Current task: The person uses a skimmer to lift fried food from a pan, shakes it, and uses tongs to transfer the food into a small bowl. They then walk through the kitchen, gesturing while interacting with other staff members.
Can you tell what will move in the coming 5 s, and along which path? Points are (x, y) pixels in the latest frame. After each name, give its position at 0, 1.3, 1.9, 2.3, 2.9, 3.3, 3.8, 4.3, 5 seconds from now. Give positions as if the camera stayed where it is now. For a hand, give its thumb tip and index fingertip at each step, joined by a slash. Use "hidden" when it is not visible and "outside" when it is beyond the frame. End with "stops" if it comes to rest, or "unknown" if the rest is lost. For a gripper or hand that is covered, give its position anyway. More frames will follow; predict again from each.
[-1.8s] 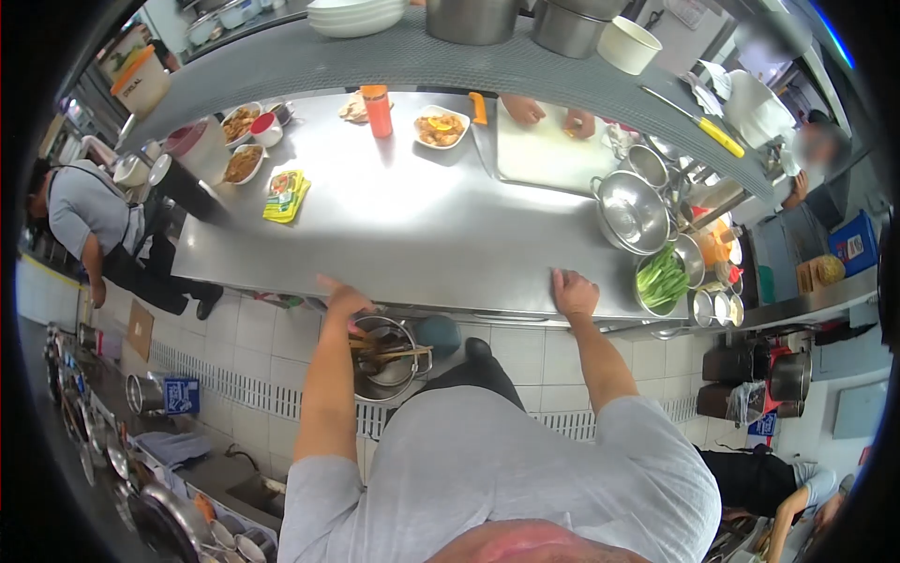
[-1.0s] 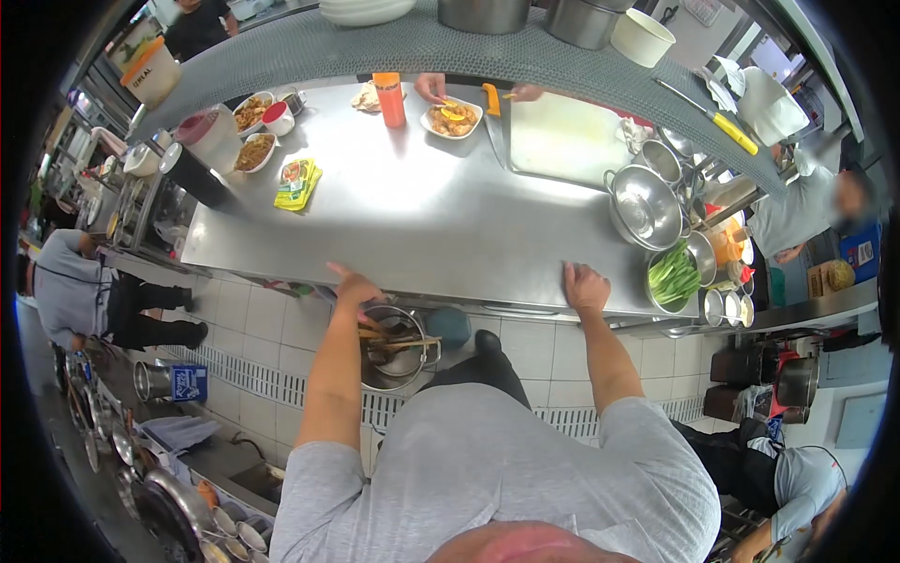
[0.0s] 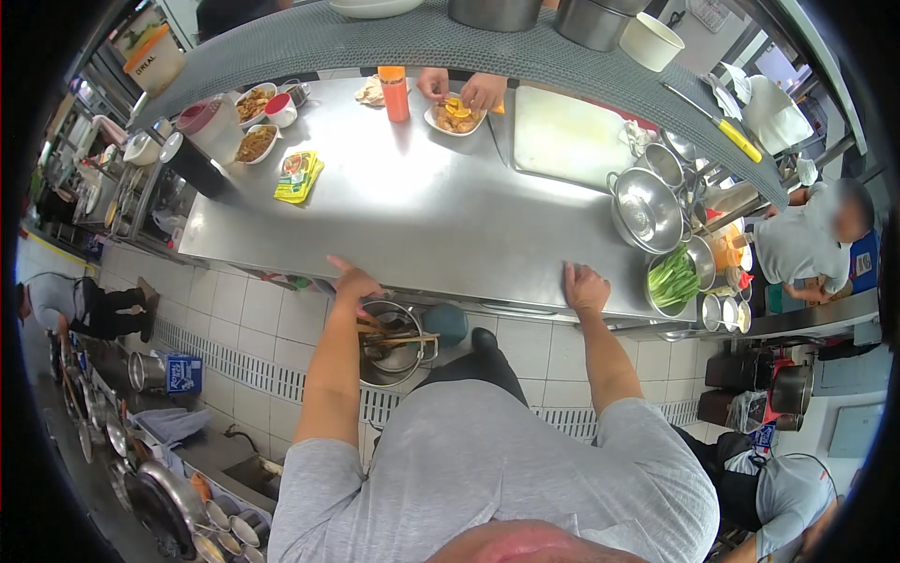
left hand: (377, 292)/(329, 257) (380, 290)/(351, 272) (380, 291)/(342, 263) (380, 291)/(341, 262) (379, 289)/(370, 286) (379, 290)/(366, 284) (380, 291)/(350, 277) (379, 292)/(327, 259) (383, 292)/(352, 272)

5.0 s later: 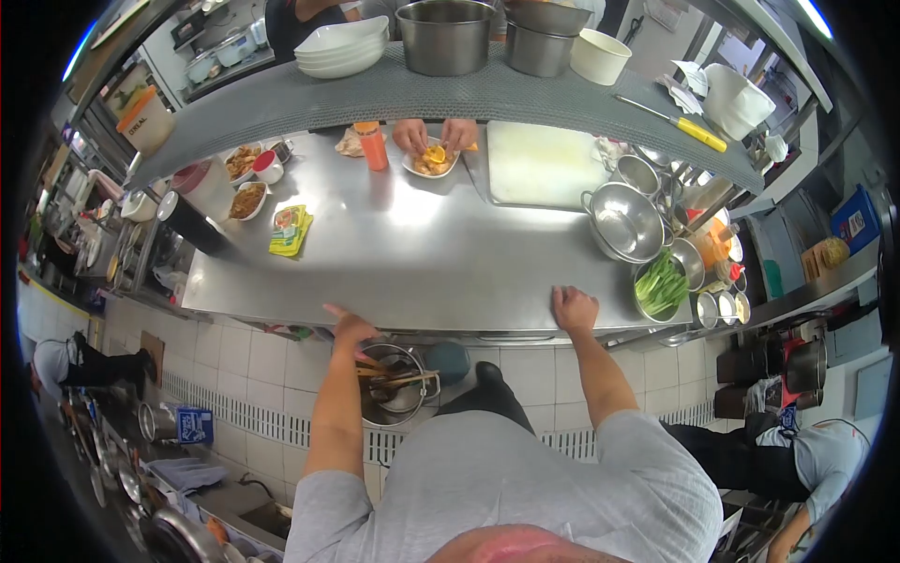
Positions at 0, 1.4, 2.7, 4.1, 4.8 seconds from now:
left hand: (378, 333)/(348, 318) (377, 337)/(329, 307) (377, 334)/(325, 308) unknown
right hand: (557, 289)/(566, 299) (557, 288)/(566, 299) (557, 288)/(566, 299) (619, 472)/(617, 479) (660, 478)/(654, 484)

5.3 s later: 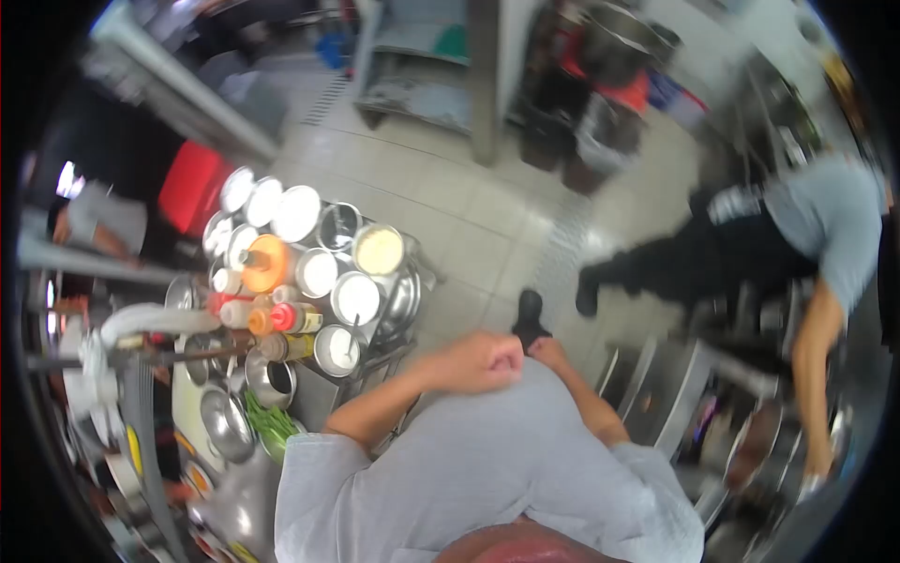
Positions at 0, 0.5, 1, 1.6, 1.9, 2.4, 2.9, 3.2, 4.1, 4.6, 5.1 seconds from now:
left hand: (517, 375)/(512, 366) (549, 217)/(539, 217) (451, 99)/(444, 103) (358, 58)/(353, 63) (328, 36)/(323, 41) (322, 24)/(317, 28) (360, 41)/(354, 42) outside outside outside (564, 0)/(550, 2)
right hand: (529, 345)/(534, 346) (553, 231)/(554, 231) (504, 153)/(508, 154) (436, 112)/(440, 109) (400, 87)/(404, 87) (333, 24)/(330, 36) outside outside outside outside outside

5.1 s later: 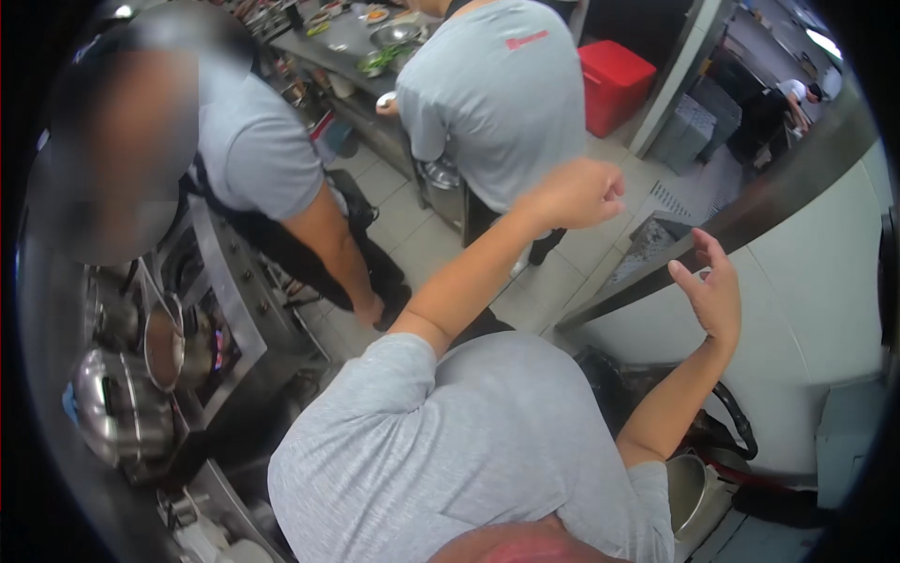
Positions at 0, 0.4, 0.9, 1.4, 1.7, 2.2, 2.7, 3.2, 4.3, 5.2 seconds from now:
left hand: (617, 209)/(611, 193) (559, 193)/(551, 172) (504, 435)/(502, 407) (482, 553)/(486, 536) outside outside outside outside outside (442, 515)/(446, 500)
right hand: (672, 269)/(694, 234) (639, 351)/(661, 310) (556, 483)/(587, 446) (506, 557)/(535, 523) outside outside outside unknown

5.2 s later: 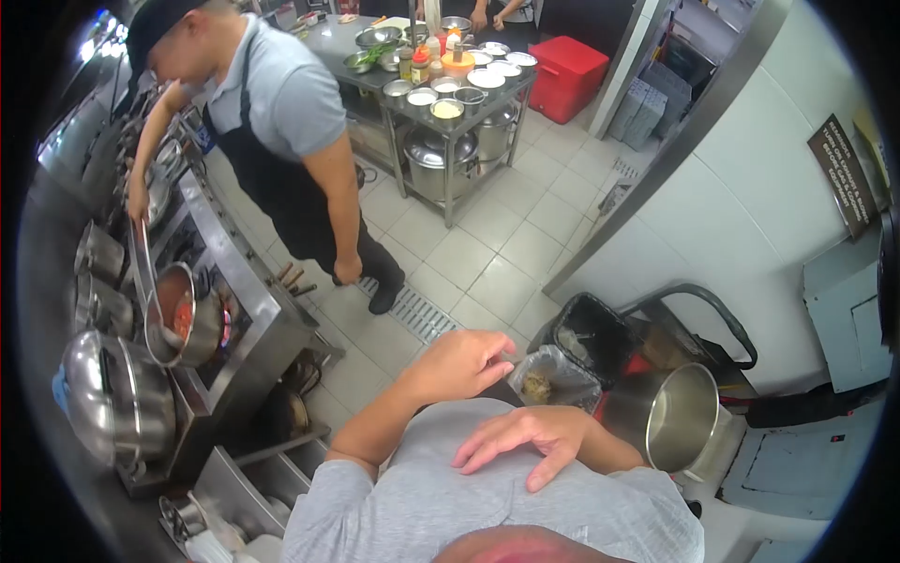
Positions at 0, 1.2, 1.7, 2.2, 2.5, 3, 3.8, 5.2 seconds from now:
left hand: (508, 367)/(508, 350) (548, 85)/(548, 84) (564, 58)/(562, 58) (564, 43)/(561, 43) (548, 34)/(545, 35) (540, 24)/(537, 25) (557, 12)/(555, 13) outside
right hand: (535, 493)/(472, 469) (557, 68)/(527, 66) (591, 49)/(584, 54) (588, 27)/(576, 28) (571, 18)/(560, 20) (564, 18)/(555, 21) (577, 13)/(571, 16) outside

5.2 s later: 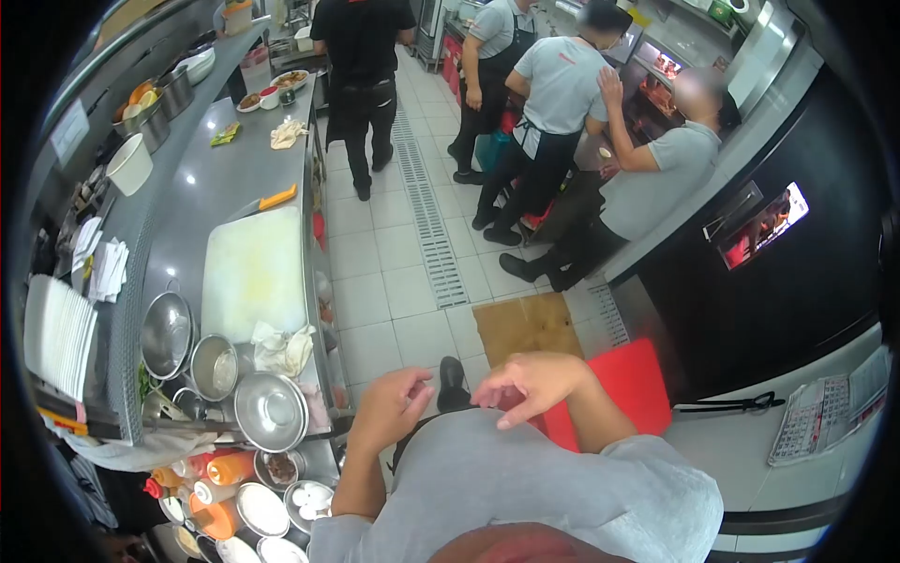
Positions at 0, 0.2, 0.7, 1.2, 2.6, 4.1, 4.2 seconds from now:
left hand: (434, 390)/(430, 375) (445, 328)/(442, 314) (491, 207)/(488, 196) (456, 164)/(457, 158) (465, 166)/(465, 164) (455, 173)/(453, 171) (456, 173)/(454, 171)
right hand: (505, 431)/(479, 404) (512, 358)/(484, 333) (539, 234)/(520, 215) (495, 179)/(484, 165) (502, 188)/(505, 188) (496, 319)/(504, 329) (496, 308)/(502, 320)

